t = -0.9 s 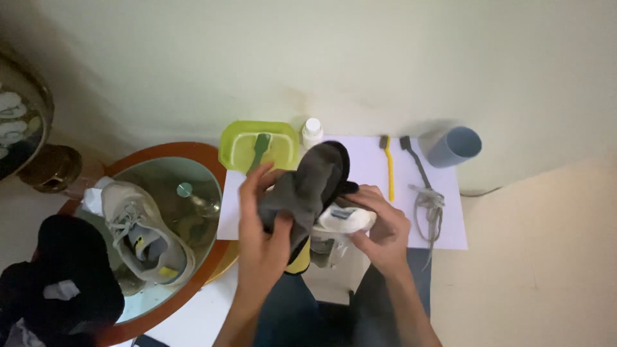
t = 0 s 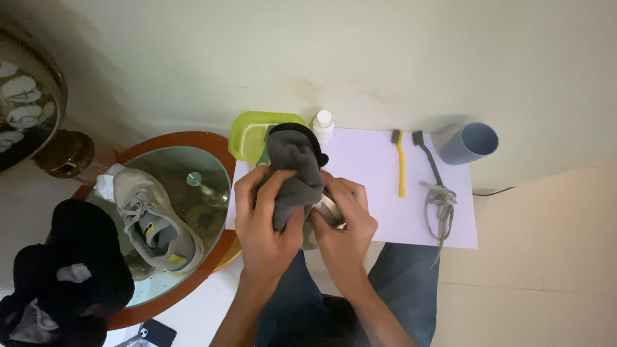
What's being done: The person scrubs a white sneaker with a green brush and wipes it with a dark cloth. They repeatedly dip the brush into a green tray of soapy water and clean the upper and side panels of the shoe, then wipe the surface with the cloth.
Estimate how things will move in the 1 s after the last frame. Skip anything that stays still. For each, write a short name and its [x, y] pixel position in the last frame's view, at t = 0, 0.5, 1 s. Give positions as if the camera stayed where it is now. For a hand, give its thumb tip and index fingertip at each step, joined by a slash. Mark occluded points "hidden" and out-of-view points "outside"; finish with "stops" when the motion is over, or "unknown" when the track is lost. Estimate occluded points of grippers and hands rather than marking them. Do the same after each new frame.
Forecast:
white sneaker: [323, 209] [312, 206] [304, 189]
dark gray and yellow cloth: [294, 173] [288, 183] [251, 239]
left hand: [296, 203]/[285, 173] [292, 205]/[286, 182] [211, 206]/[230, 202]
right hand: [316, 210]/[323, 174] [309, 201]/[313, 163] [307, 199]/[318, 161]

